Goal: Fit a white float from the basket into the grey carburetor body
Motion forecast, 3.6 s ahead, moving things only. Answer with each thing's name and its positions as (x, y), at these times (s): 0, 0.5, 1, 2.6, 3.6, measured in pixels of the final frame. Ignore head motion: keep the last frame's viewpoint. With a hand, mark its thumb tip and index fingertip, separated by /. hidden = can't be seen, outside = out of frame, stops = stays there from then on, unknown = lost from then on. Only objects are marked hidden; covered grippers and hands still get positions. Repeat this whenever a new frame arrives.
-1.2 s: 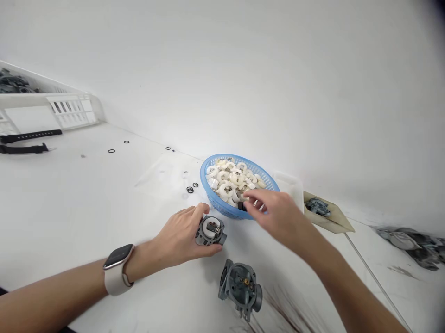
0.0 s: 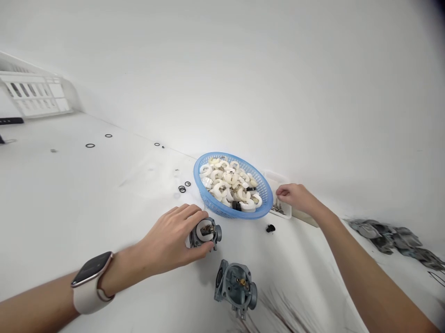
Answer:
grey carburetor body: (206, 233) (206, 233) (205, 247) (210, 248) (211, 246)
small metal hinge pin: hidden (230, 228) (214, 232) (215, 232) hidden
left hand: (207, 239)/(207, 222) (207, 249)/(210, 222) (203, 253)/(208, 237) (209, 251)/(210, 236) (212, 252)/(204, 238)
right hand: (273, 195)/(275, 196) (234, 228)/(231, 229) (211, 229)/(215, 229) (216, 231)/(213, 233) (215, 247)/(212, 237)

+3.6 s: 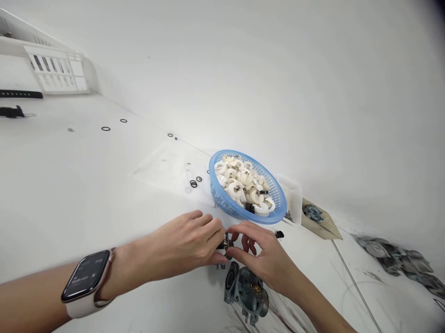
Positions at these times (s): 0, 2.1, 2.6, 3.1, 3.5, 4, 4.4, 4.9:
grey carburetor body: (224, 248) outside outside stops
white plastic float: hidden hidden hidden (265, 207) (272, 301) (248, 293) (249, 291) (244, 291)
left hand: (224, 254)/(217, 238) (218, 277)/(226, 258) (236, 326)/(258, 270) (240, 314)/(249, 272) (242, 313)/(249, 275) (248, 332)/(244, 278) (259, 311)/(251, 281) (250, 314)/(252, 280)
right hand: (226, 249)/(224, 238) (419, 298)/(423, 303) (300, 219)/(292, 210) (261, 197)/(269, 204) (261, 325)/(279, 308) (226, 310)/(254, 293) (290, 249)/(290, 244) (288, 212)/(290, 214)

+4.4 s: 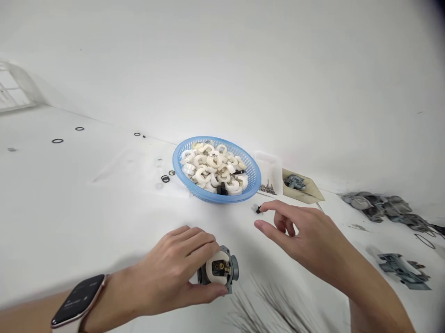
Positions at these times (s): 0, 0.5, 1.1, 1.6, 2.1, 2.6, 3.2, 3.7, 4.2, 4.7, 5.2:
small metal hinge pin: hidden hidden hidden hidden hidden hidden (231, 243) (227, 246) (230, 248) (230, 251) (229, 255)
left hand: (226, 284)/(220, 258) (223, 288)/(223, 257) (224, 299)/(222, 256) (225, 298)/(223, 251) (225, 297)/(226, 250) (224, 293)/(224, 251) (222, 281)/(223, 259) (219, 281)/(224, 262) (221, 280)/(223, 260) (221, 279)/(228, 260) (219, 278)/(228, 258)
right hand: (258, 220)/(261, 215) (267, 186)/(270, 187) unknown

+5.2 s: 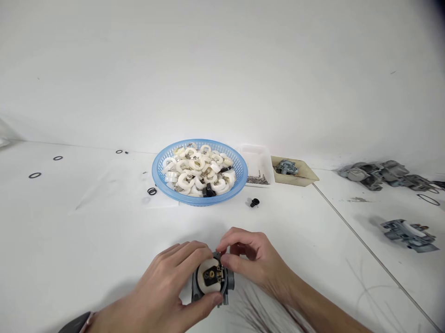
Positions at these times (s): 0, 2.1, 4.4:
right hand: (219, 259)/(216, 253) (221, 252)/(224, 261) (228, 244)/(227, 255)

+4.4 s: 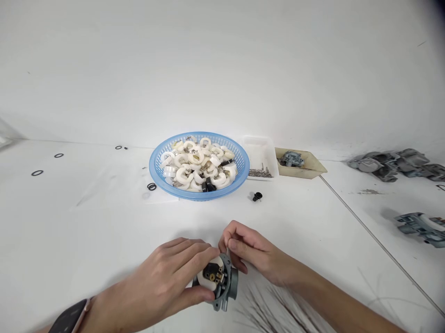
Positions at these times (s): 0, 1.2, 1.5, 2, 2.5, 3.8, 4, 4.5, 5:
right hand: (227, 240)/(228, 251) (228, 250)/(235, 258) (227, 247)/(234, 258) (228, 261)/(224, 257) (232, 289)/(222, 254) (234, 275)/(221, 262) (235, 276)/(222, 263) (236, 282)/(230, 264) (237, 280)/(229, 269)

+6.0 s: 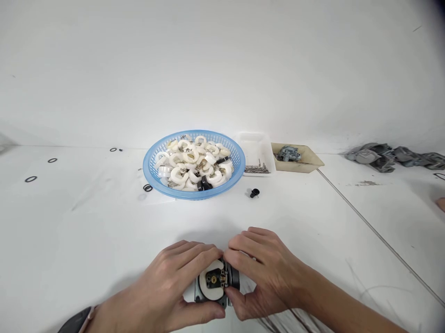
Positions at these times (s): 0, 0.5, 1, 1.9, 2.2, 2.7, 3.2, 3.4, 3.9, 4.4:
white plastic float: (212, 279) (213, 275) (211, 271) stops
left hand: (226, 314)/(224, 260) (220, 298)/(227, 255) (208, 292)/(221, 251) (210, 295)/(224, 254) (218, 299)/(224, 255) (224, 313)/(220, 254) (225, 311)/(222, 253) (225, 310)/(222, 255) (225, 307)/(221, 256) (224, 313)/(220, 256)
right hand: (232, 277)/(226, 264) (235, 260)/(228, 266) (232, 283)/(231, 291) (229, 286)/(227, 294) (233, 285)/(224, 290) (242, 285)/(241, 304) (231, 284)/(223, 288) (232, 281)/(227, 293) (229, 284)/(228, 291) (234, 283)/(227, 294)

